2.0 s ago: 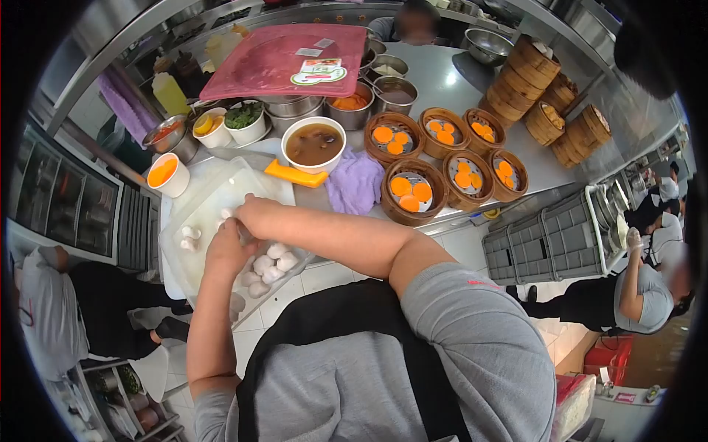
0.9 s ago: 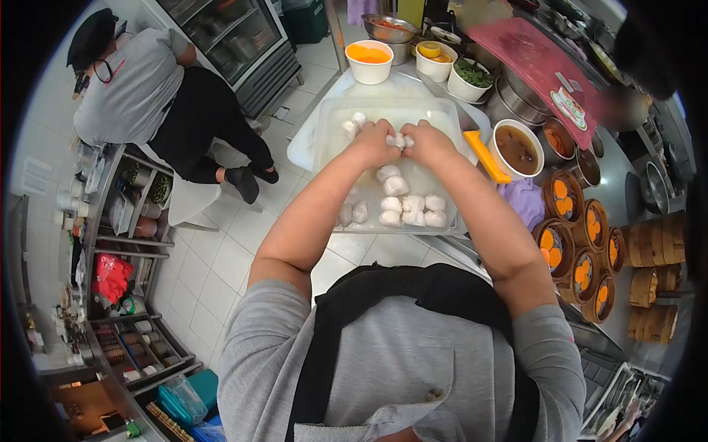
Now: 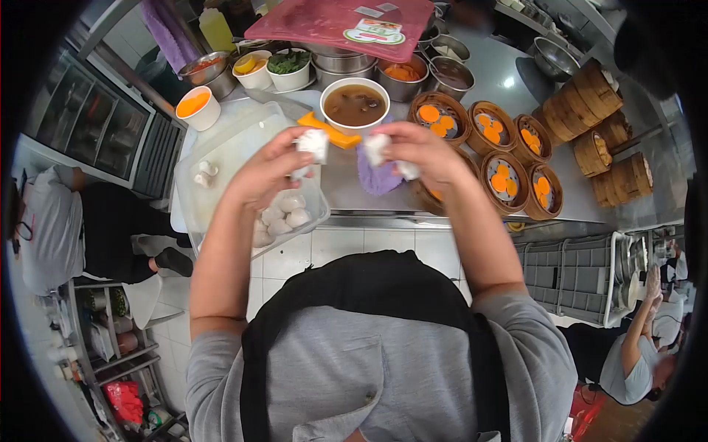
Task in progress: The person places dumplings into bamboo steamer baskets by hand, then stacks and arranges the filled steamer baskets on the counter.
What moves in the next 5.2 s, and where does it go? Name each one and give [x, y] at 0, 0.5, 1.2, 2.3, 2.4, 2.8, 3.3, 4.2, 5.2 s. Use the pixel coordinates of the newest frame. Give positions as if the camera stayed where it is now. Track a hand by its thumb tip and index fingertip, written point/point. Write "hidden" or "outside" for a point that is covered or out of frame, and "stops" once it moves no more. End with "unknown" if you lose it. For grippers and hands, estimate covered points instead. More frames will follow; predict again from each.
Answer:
white dumpling: [376, 148] [441, 173] hidden [454, 176] [451, 176] [450, 178] hidden hidden [444, 170]
white dumpling: [313, 144] [434, 150] [438, 155] [436, 171] stops
white dumpling: [301, 171] hidden hidden hidden hidden hidden [456, 178] [456, 191] [442, 192]
white dumpling: [407, 169] hidden hidden hidden hidden hidden [487, 196] [499, 208] [466, 196]
white dumpling: [207, 168] [207, 168] [207, 168] [207, 168] [207, 168] [207, 168] [207, 168] [207, 168] [226, 148]
left hand: [310, 153]/[315, 130] [436, 159]/[437, 140] [437, 160]/[442, 142] [436, 160]/[450, 159] [441, 159]/[453, 158] [448, 156]/[459, 146] [456, 180]/[461, 164] [446, 191]/[458, 184] [220, 163]/[201, 156]
right hand: [385, 148]/[374, 132] [459, 171]/[453, 160] [456, 169]/[455, 155] [462, 180]/[468, 167] [458, 180]/[466, 165] [462, 174]/[471, 165] [476, 168]/[471, 163] [492, 181]/[486, 179] [467, 171]/[455, 168]

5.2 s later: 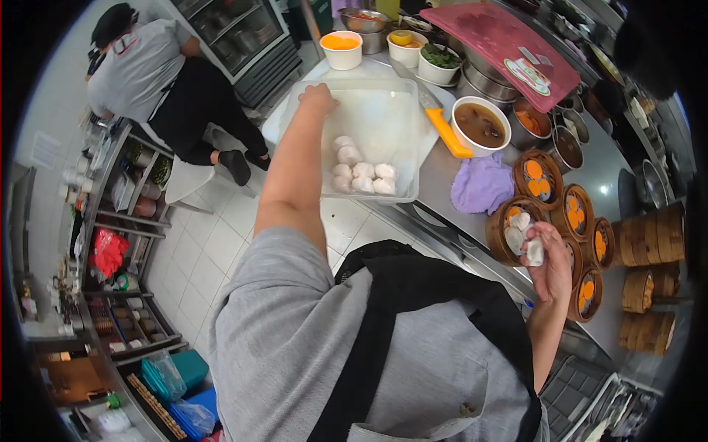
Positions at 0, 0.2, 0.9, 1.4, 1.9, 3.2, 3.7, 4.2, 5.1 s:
white dumpling: [534, 251] [514, 246] [541, 260] hidden hidden [571, 272] stops
white dumpling: [361, 94] [363, 92] [566, 238] [590, 264] [582, 261] hidden hidden hidden hidden
white dumpling: hidden hidden [550, 232] [580, 260] [574, 270] [567, 270] hidden hidden hidden
left hand: [338, 104]/[324, 89] [376, 103]/[368, 88] [534, 240]/[552, 214] [566, 260]/[586, 243] [560, 266]/[583, 251] [554, 268]/[588, 254] [541, 225]/[566, 198] [332, 158]/[349, 139] [344, 142]/[358, 121]
right hand: [547, 231]/[539, 222] [518, 213]/[510, 209] [552, 231]/[545, 224] [584, 260]/[585, 250] [574, 261]/[579, 253] [569, 278]/[583, 258] [568, 247]/[576, 225] [380, 170]/[373, 154] [369, 141]/[367, 122]

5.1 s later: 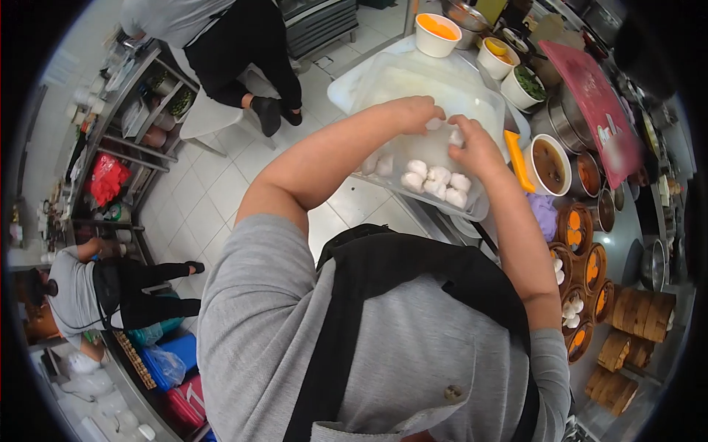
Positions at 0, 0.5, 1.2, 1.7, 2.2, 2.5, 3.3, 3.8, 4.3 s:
white dumpling: hidden hidden hidden hidden hidden hidden [578, 247] [594, 259] hidden
white dumpling: hidden hidden hidden hidden hidden hidden [616, 284] [605, 279] [601, 271]
left hand: [421, 134]/[440, 118] [404, 115]/[415, 100] [446, 167]/[453, 151] [413, 173]/[425, 163] [422, 173]/[441, 154] [430, 171]/[440, 155] [579, 260]/[588, 240] [591, 264]/[601, 254] [591, 266]/[600, 256]
right hand: [453, 146]/[455, 126] [464, 155]/[464, 140] [460, 178]/[462, 163] [447, 179]/[438, 165] [441, 179]/[432, 173] [439, 174]/[439, 167] [614, 287]/[611, 275] [603, 279]/[605, 280] [598, 272]/[599, 268]

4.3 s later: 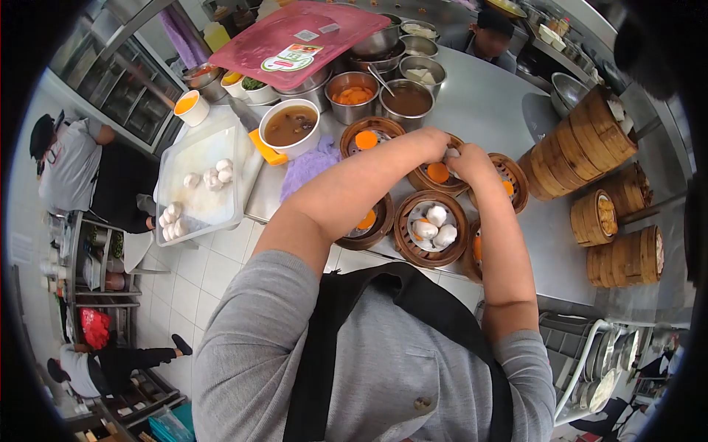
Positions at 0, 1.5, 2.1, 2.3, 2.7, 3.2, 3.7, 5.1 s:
white dumpling: hidden [448, 166] [446, 166] [434, 158] [436, 162] [438, 169] stops
white dumpling: hidden hidden hidden hidden hidden hidden [218, 171] [284, 209]
left hand: [437, 161]/[449, 143] [180, 163]/[176, 152] [252, 175]/[262, 160] [218, 176]/[225, 171] [205, 193]/[200, 172] [216, 206]/[209, 174] [202, 197]/[196, 170] [256, 208]/[257, 171]
right hand: [448, 160]/[457, 154] [441, 173]/[447, 155] [444, 174]/[448, 157] [424, 165]/[427, 149] [221, 187]/[207, 172] [217, 201]/[214, 182] [207, 165]/[213, 155] [279, 221]/[282, 197]

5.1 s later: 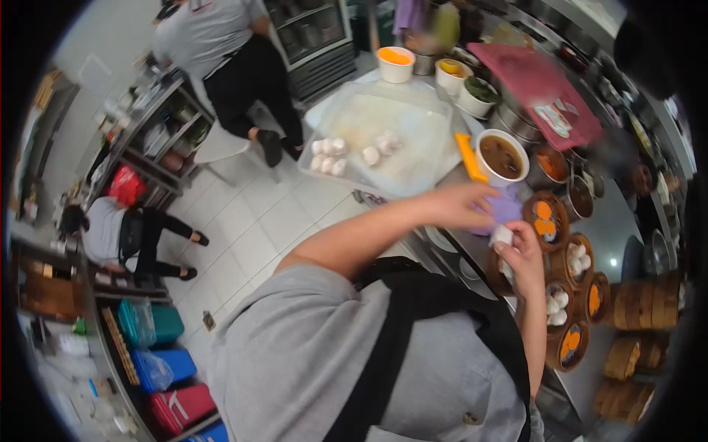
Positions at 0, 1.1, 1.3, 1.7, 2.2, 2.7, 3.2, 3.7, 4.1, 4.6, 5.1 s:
white dumpling: [372, 155] [478, 176] [567, 256] [620, 302] [606, 297] [597, 297] stops
white dumpling: [501, 236] [563, 307] [575, 318] [610, 338] [604, 304] stops
white dumpling: [506, 269] [550, 336] [560, 344] [595, 356] [600, 343] [606, 332] [610, 321] [593, 310] [599, 304] hidden hidden
left hand: [486, 222]/[496, 189] [476, 168]/[473, 162] [569, 238]/[569, 240] [618, 297]/[620, 291] [598, 299]/[611, 289] [590, 301]/[603, 291] [610, 283]/[617, 272] [560, 272]/[569, 264] [487, 215]/[496, 203] [330, 152]/[340, 130] [363, 151]/[368, 131]
right hand: [496, 245]/[504, 226] [570, 318]/[569, 294] [581, 328]/[582, 307] [608, 339]/[615, 328] [599, 311]/[608, 297] [596, 313]/[605, 294] [618, 325]/[618, 313] [594, 308]/[605, 309] [592, 307]/[600, 311] [464, 199]/[464, 179] [376, 151]/[374, 127]

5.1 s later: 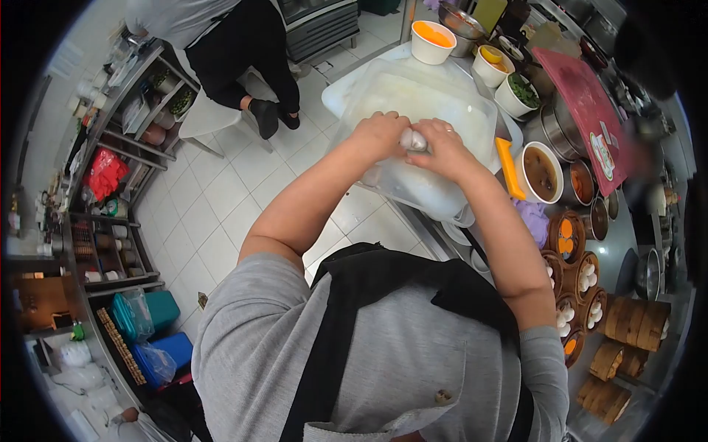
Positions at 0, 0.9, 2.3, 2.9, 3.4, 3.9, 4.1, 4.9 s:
white dumpling: hidden hidden [443, 158] [487, 156] [584, 348] [578, 350] [581, 362] [578, 355]
white dumpling: hidden hidden hidden [434, 145] [519, 178] [585, 350] [580, 354] [588, 341]
left hand: [399, 151]/[405, 126] [414, 145]/[420, 122] [439, 164]/[442, 142] [441, 162]/[436, 133] [522, 191]/[523, 174] [587, 359]/[587, 348] [583, 364]/[581, 351] [586, 347]/[594, 336]
right hand: [415, 154]/[414, 124] [414, 146]/[420, 127] [437, 167]/[447, 148] [481, 170]/[489, 153] [582, 351]/[591, 343] [574, 352]/[586, 345] [576, 365]/[593, 355] [575, 360]/[578, 356]

